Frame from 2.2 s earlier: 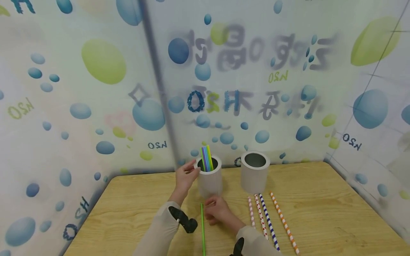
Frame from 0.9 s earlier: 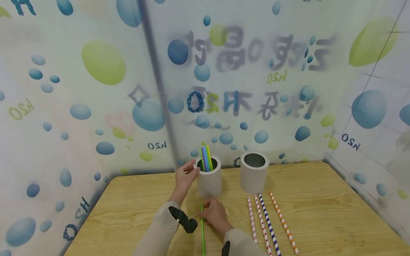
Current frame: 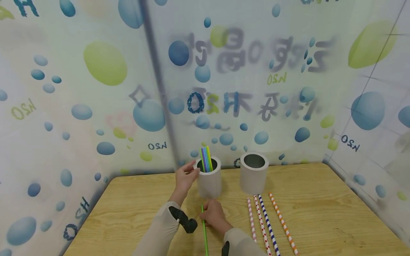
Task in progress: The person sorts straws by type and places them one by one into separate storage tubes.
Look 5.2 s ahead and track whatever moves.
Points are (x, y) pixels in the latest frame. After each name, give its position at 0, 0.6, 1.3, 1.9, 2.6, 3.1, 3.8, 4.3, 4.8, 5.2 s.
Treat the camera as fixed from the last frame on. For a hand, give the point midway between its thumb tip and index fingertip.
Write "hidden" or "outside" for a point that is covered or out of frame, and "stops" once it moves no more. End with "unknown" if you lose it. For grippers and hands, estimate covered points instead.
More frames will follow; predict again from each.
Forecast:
green plastic straw: (205, 232) (208, 232) (207, 228) (210, 221) (215, 194) (217, 173) (215, 144) (213, 145) (215, 152) (213, 157)
right hand: (199, 215) (198, 214) (199, 207) (203, 194) (209, 173) (211, 150) (212, 123) (211, 125) (212, 140) (210, 149)

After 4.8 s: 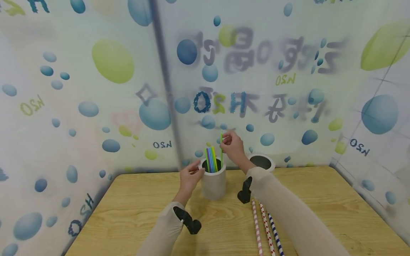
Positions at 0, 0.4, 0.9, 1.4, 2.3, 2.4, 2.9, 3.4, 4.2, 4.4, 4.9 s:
green plastic straw: (222, 152) (219, 157) stops
left hand: (198, 165) (198, 165) (198, 164) (198, 165) (198, 162) (198, 161) (215, 156) (241, 158) (248, 163) stops
right hand: (218, 140) (215, 149) (213, 154) (213, 154) (220, 152) (222, 152) (240, 151) (264, 152) (278, 176) (278, 186) (276, 200)

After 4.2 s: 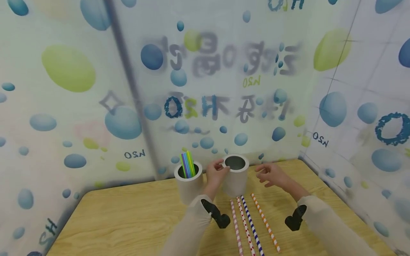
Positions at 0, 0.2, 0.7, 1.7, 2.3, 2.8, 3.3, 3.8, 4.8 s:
orange and white striped straw: (265, 222) (265, 222) (265, 222) (265, 220) (267, 221) (267, 216) (262, 195) (256, 176) (240, 143)
right hand: (252, 174) (253, 184) (253, 197) (252, 202) (253, 201) (253, 194) (251, 172) (247, 154) (234, 123)

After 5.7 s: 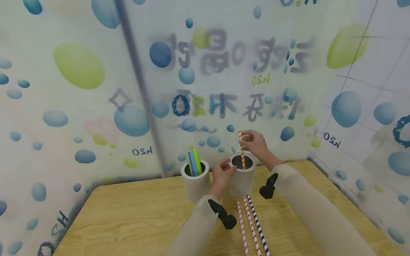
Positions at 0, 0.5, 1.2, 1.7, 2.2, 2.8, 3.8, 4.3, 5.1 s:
right hand: (237, 137) (234, 149) (233, 153) (235, 152) (242, 151) (249, 160) (252, 195) (249, 201) (248, 204)

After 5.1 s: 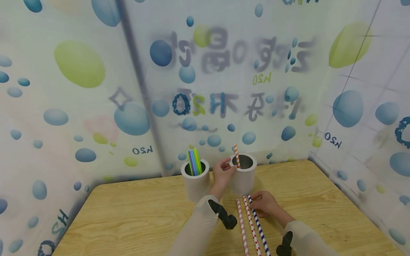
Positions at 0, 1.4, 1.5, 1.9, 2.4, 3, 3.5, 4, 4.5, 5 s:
blue and white striped straw: (258, 224) (262, 224) (262, 223) (264, 215) (267, 202) (265, 186) (258, 167) (251, 147) (245, 136) (243, 145)
right hand: (248, 203) (250, 200) (251, 199) (254, 190) (256, 176) (254, 162) (249, 144) (245, 125) (240, 115) (239, 127)

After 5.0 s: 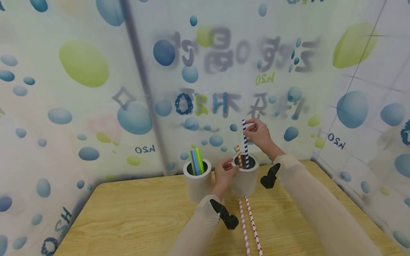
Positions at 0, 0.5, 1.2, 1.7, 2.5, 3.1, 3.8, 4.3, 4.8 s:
blue and white striped straw: (245, 145) (244, 153) (242, 157) stops
right hand: (241, 127) (240, 141) (239, 151) (238, 152) (242, 151) (249, 161) (252, 179) (250, 197) (245, 205)

